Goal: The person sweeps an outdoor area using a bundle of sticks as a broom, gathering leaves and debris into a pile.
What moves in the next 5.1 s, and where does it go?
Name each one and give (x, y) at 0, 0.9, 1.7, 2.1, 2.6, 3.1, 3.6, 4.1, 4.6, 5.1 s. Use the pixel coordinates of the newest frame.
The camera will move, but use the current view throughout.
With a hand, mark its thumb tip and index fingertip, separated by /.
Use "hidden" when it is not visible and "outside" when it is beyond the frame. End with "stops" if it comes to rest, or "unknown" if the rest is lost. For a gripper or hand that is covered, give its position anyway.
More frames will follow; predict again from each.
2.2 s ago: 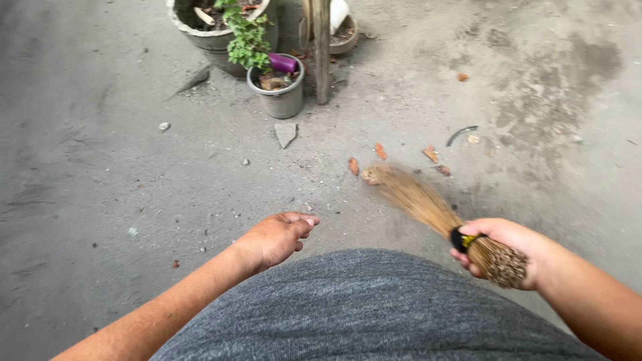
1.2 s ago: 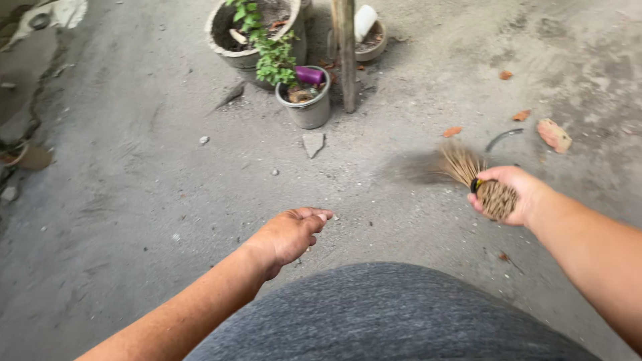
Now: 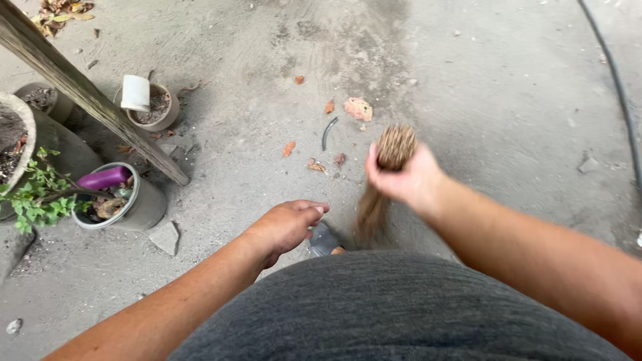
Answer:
stick broom with black band: (384, 175) (386, 73) (375, 1) (369, 12) outside outside outside outside outside outside
left hand: (318, 213)/(325, 211) (274, 108)/(280, 111) (301, 33)/(302, 39) outside/(314, 4) (283, 12)/(287, 19) outside outside outside outside outside
right hand: (403, 141)/(380, 147) (396, 61)/(397, 70) outside/(378, 8) (376, 3)/(376, 12) outside outside outside outside outside outside

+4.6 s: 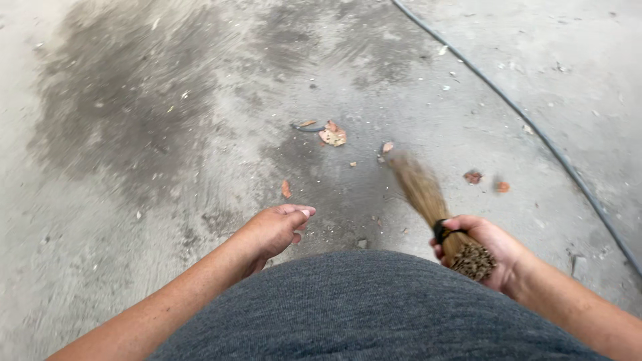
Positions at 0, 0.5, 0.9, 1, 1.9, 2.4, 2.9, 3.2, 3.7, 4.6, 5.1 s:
stick broom with black band: (439, 221) (336, 201) (337, 167) (309, 166) (281, 82) (418, 130) (442, 121) (583, 127) (593, 114) outside outside
large spotted dry leaf: (333, 134) (333, 134) (333, 134) (333, 134) (333, 134) (447, 88) (573, 158) (573, 158) (573, 158) (573, 158) outside
short curved piece of hose: (308, 128) (308, 128) (308, 128) (308, 128) (331, 116) (347, 107) (365, 106) (365, 106) hidden hidden hidden
left hand: (309, 216)/(315, 216) (296, 193)/(300, 194) (272, 182)/(280, 184) (272, 171)/(281, 174) (240, 68)/(247, 80) (282, 85)/(287, 96) (385, 63)/(387, 75) (457, 55)/(454, 68) (517, 42)/(511, 54) (606, 2)/(588, 19) (635, 0)/(614, 18)
right hand: (448, 225)/(439, 229) (348, 201)/(343, 213) (348, 170)/(340, 181) (324, 165)/(318, 178) (288, 75)/(286, 86) (429, 131)/(425, 143) (518, 142)/(505, 158) (592, 125)/(575, 140) (610, 112)/(594, 129) outside outside

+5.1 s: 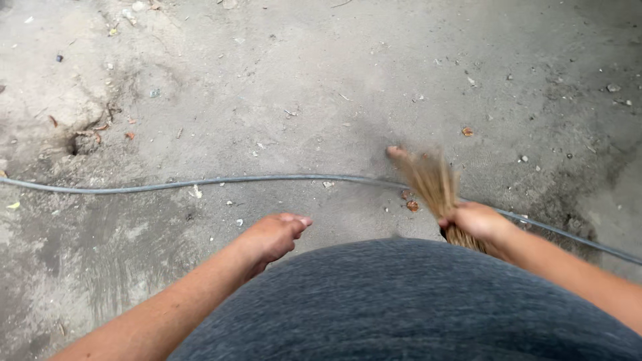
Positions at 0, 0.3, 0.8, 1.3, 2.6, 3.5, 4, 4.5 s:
stick broom with black band: (443, 206) (490, 216) (540, 203) (547, 201) (518, 47) outside (641, 41) outside
large spotted dry leaf: (398, 154) (475, 85) (595, 54) stops
left hand: (308, 223)/(307, 226) (349, 213)/(352, 214) (443, 168)/(430, 177) (465, 143)/(457, 152) (471, 23)/(464, 36) outside outside outside
right hand: (443, 221)/(446, 230) (524, 228)/(511, 219) (559, 212)/(550, 202) (568, 213)/(565, 208) (537, 46)/(532, 53) outside (637, 45)/(630, 59) outside

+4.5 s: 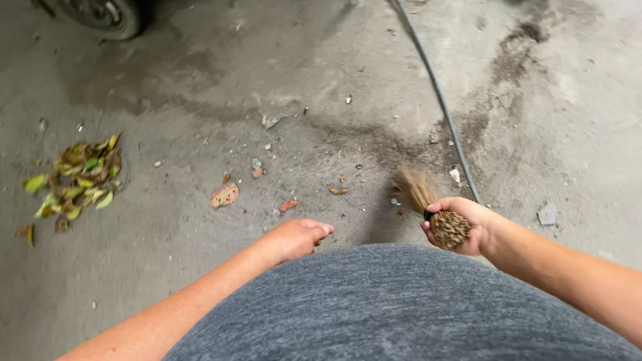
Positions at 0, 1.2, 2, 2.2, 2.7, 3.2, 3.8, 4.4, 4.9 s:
stick broom with black band: (431, 211) (282, 194) (304, 169) (230, 156) (207, 137) (179, 130) (79, 162) (8, 183) (28, 176)
large spotted dry leaf: (225, 196) (225, 196) (225, 196) (225, 196) (225, 196) (225, 196) (153, 173) (79, 162) outside
left hand: (323, 236)/(330, 232) (136, 205)/(155, 202) (107, 204)/(124, 203) (127, 172)/(146, 159) (131, 161)/(150, 148) (86, 136)/(104, 137) (34, 154)/(57, 160) outside/(24, 186) outside/(3, 171)
right hand: (428, 209)/(430, 214) (266, 213)/(272, 211) (294, 163)/(302, 167) (222, 161)/(228, 169) (195, 135)/(194, 142) (176, 136)/(179, 145) (78, 164)/(82, 173) (3, 170)/(6, 178) (22, 172)/(27, 177)

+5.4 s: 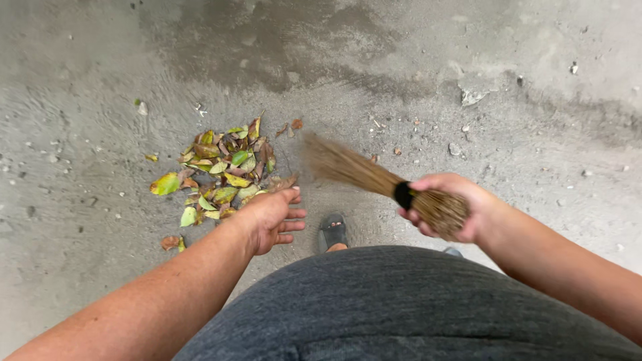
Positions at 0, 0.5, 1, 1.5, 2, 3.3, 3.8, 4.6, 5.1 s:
stick broom with black band: (393, 188) (320, 189) (312, 217) (246, 244) (151, 264) (192, 167) (381, 79) outside outside
large spotted dry leaf: (283, 183) (254, 179) (247, 166) (242, 150) (242, 150) (242, 150) hidden hidden hidden
pile of green and yellow leaves: (223, 172) (223, 172) (195, 196) (162, 202) (99, 218) (124, 158) hidden hidden hidden
left hand: (296, 191)/(302, 201) (268, 199)/(275, 204) (236, 236)/(247, 238) (206, 259)/(225, 259) (113, 295)/(132, 289) (168, 176)/(184, 177) (396, 60)/(389, 107) outside outside
right hand: (408, 188)/(397, 194) (316, 179)/(321, 182) (323, 218)/(313, 204) (261, 239)/(259, 232) (162, 261)/(172, 262) (206, 160)/(215, 166) (395, 75)/(379, 99) outside outside

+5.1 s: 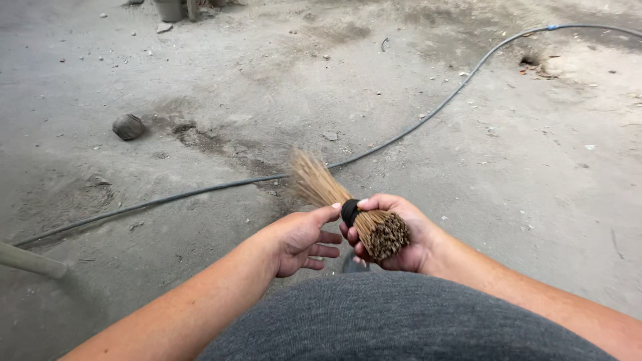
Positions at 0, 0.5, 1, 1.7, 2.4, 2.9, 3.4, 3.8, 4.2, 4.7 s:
stick broom with black band: (348, 209) (338, 81) (358, 33) outside outside outside outside outside outside outside
left hand: (338, 205)/(343, 217) (334, 71)/(336, 92) (361, 27)/(363, 41) outside outside outside outside outside outside outside
right hand: (363, 207)/(345, 221) (345, 75)/(335, 83) (365, 25)/(359, 33) outside outside outside outside outside outside outside

